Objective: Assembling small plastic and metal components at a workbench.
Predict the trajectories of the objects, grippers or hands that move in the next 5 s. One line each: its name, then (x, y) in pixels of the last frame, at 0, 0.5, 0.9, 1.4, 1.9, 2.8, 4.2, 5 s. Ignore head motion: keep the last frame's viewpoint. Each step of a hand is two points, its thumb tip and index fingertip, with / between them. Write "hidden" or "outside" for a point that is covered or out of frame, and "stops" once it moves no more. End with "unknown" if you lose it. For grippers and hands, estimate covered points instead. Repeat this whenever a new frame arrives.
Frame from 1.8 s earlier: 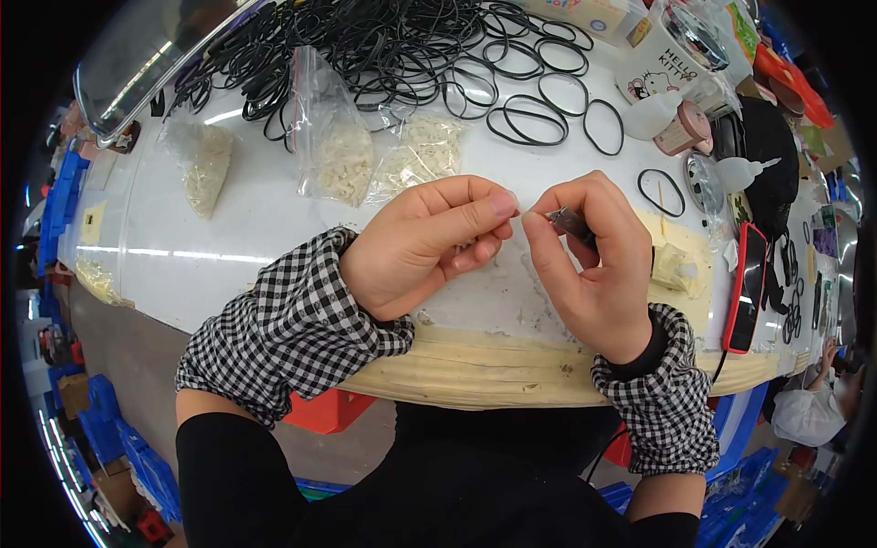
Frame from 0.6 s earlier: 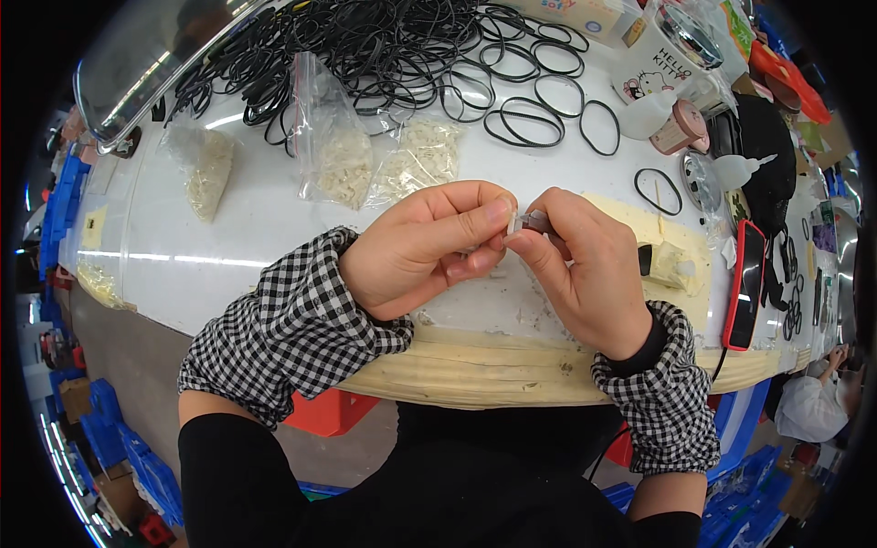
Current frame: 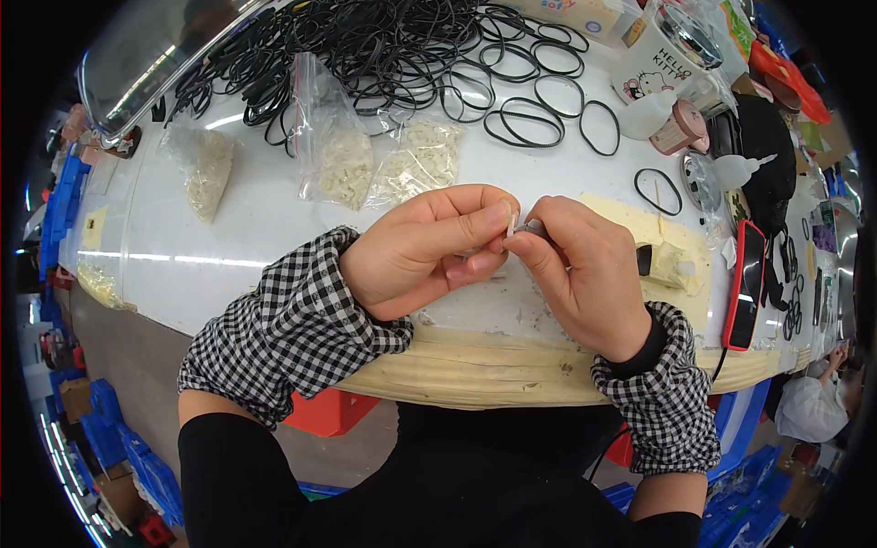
small metal craft blade: (534, 227) (537, 223) (514, 257) (560, 222) (567, 248) (540, 224) (569, 220) (542, 221)
handful of small white plastic pieces: hidden hidden (436, 195) hidden hidden hidden hidden (459, 245)
small white plastic piece: hidden hidden hidden hidden (511, 206) (514, 224) hidden hidden
left hand: (497, 204)/(508, 230) (495, 201)/(504, 224) (438, 156)/(458, 162) (503, 208)/(509, 239) (494, 196)/(522, 220) (497, 205)/(503, 224) (496, 203)/(525, 221) (493, 202)/(493, 224)
right hand: (503, 247)/(540, 238) (506, 244)/(540, 235) (510, 271)/(522, 257) (523, 237)/(539, 219) (544, 237)/(524, 198) (504, 241)/(548, 239) (513, 242)/(536, 218) (500, 237)/(548, 228)

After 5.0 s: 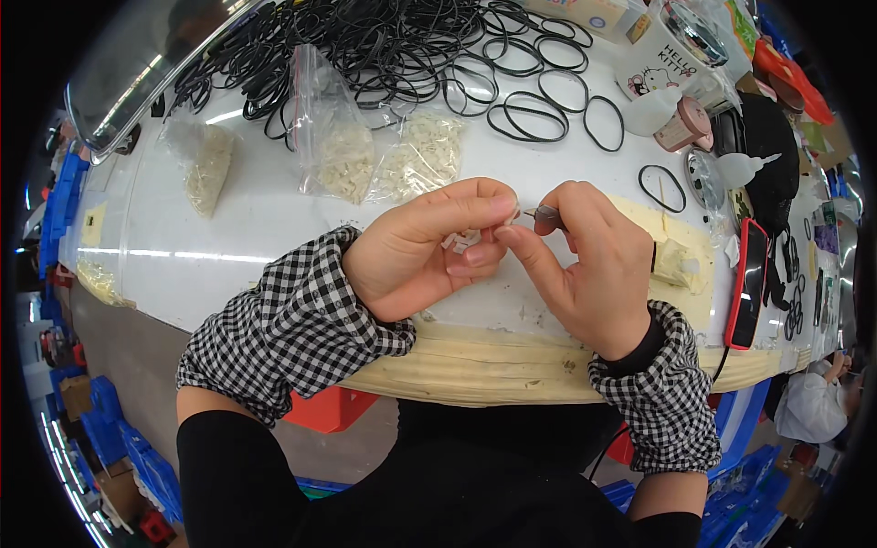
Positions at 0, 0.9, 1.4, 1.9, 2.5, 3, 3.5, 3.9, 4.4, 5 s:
small metal craft blade: (547, 216) (539, 219) (534, 225) (509, 248) (497, 248) (513, 235) (585, 218) (579, 222) (546, 206) (540, 222)
handful of small white plastic pieces: (462, 240) (460, 242) (459, 244) (427, 186) (422, 177) (434, 188) (448, 214) (459, 236) (459, 238) (463, 246)
small white plastic piece: (511, 219) (515, 213) (514, 219) (458, 157) hidden hidden hidden hidden hidden hidden
left hand: (497, 196)/(497, 218) (497, 197)/(511, 213) (501, 198)/(507, 218) (451, 143)/(462, 152) (429, 128)/(447, 142) (455, 143)/(480, 151) (502, 198)/(528, 217) (497, 183)/(518, 204) (489, 182)/(508, 209) (501, 194)/(512, 219)
right hand: (504, 232)/(553, 224) (509, 232)/(550, 230) (506, 238)/(545, 241) (493, 263)/(510, 243) (491, 265)/(504, 247) (503, 246)/(504, 228) (531, 208)/(529, 189) (530, 216)/(528, 182) (511, 224)/(537, 204) (506, 241)/(551, 239)

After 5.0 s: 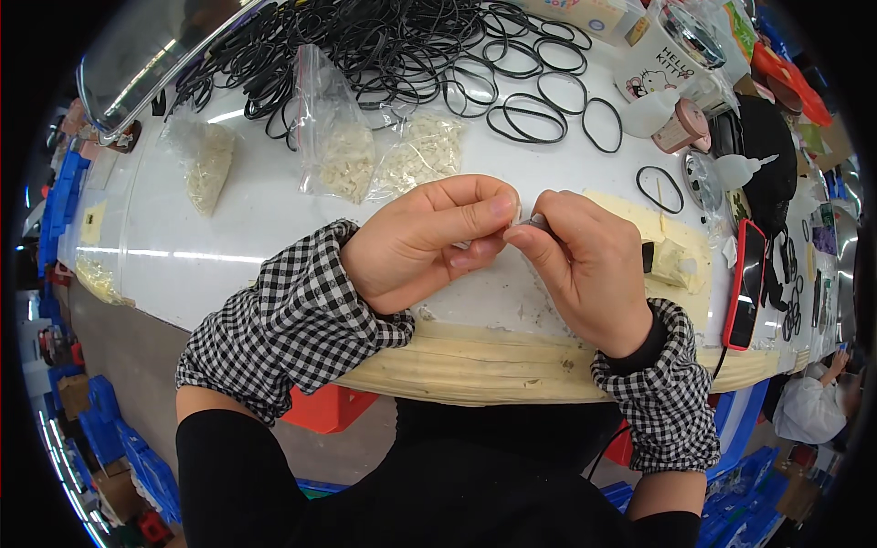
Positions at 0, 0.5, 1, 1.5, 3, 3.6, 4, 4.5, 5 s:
small metal craft blade: (537, 222) (539, 216) (483, 279) (571, 211) (537, 220) (539, 226) (547, 208) (476, 243) (566, 227)
handful of small white plastic pieces: (462, 245) (456, 238) (417, 173) hidden hidden hidden (438, 195) (422, 178) (456, 234)
small white plastic piece: (518, 214) (509, 206) (443, 145) hidden hidden hidden hidden hidden hidden
small white plastic piece: hidden hidden hidden (528, 199) (515, 219) (517, 225) (475, 159) hidden hidden
left hand: (499, 194)/(510, 219) (490, 186)/(498, 215) (429, 128)/(446, 130) (492, 187)/(517, 195) (499, 192)/(510, 222) (505, 201)/(509, 224) (461, 145)/(471, 161) (437, 130)/(455, 136) (496, 187)/(510, 211)
right hand: (504, 241)/(549, 238) (498, 240)/(544, 233) (496, 264)/(481, 259) (540, 216)/(542, 201) (499, 237)/(544, 231) (500, 247)/(548, 249) (506, 235)/(541, 226) (487, 250)/(489, 237) (527, 218)/(537, 205)

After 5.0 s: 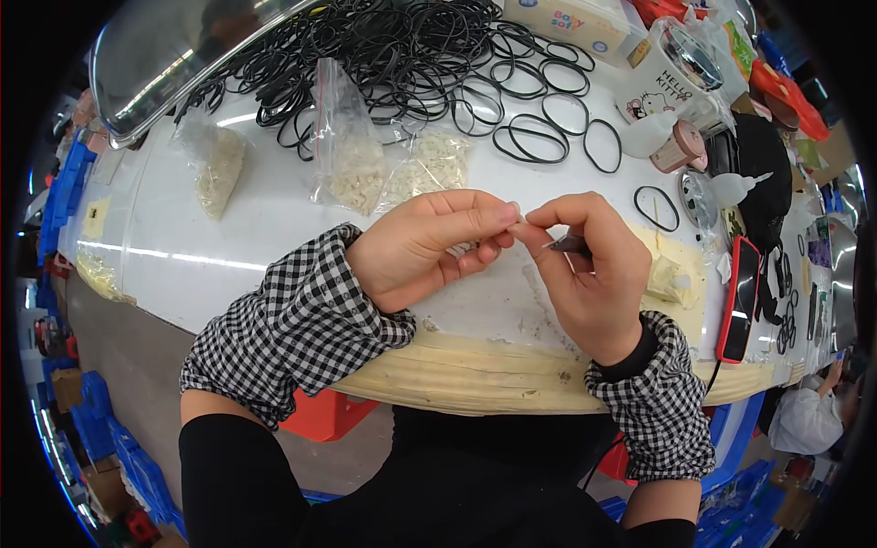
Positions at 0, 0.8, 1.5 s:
small metal craft blade: (567, 244) (537, 234) (535, 240)
right hand: (531, 235)/(541, 222) (503, 248)/(544, 245) (503, 252)/(547, 254)

